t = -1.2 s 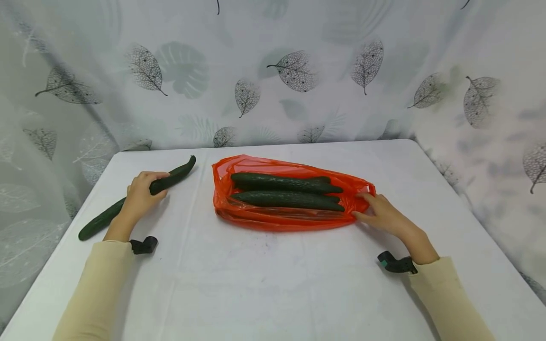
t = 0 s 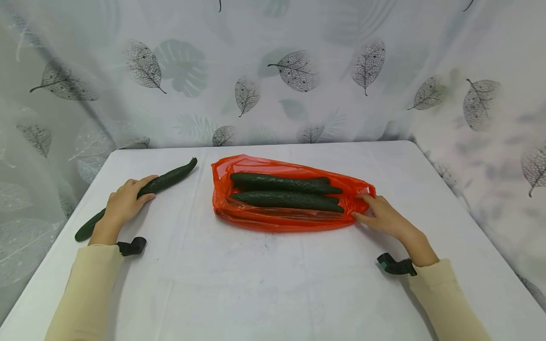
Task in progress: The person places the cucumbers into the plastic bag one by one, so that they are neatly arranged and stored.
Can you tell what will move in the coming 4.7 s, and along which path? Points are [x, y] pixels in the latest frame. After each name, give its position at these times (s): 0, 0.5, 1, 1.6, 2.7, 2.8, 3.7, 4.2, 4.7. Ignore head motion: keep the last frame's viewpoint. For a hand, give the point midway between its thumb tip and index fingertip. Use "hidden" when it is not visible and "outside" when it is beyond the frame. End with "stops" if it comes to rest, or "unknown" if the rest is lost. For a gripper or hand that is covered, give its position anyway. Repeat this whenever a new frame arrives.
long green cucumber: [136, 197] [135, 193] [136, 187] [151, 178] [215, 179] [222, 180] [279, 180] [302, 183] [294, 184]
left hand: [158, 185] [156, 183] [157, 179] [174, 172] [229, 179] [235, 180] [286, 180] [307, 184] [303, 185]

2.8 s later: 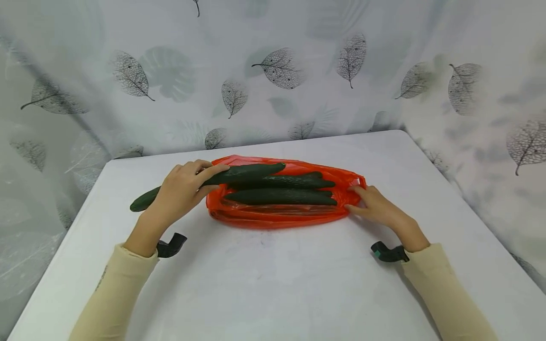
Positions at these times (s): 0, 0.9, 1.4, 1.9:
long green cucumber: [206, 179] [261, 175] [284, 178] [279, 180]
left hand: [223, 180] [274, 177] [295, 179] [292, 180]

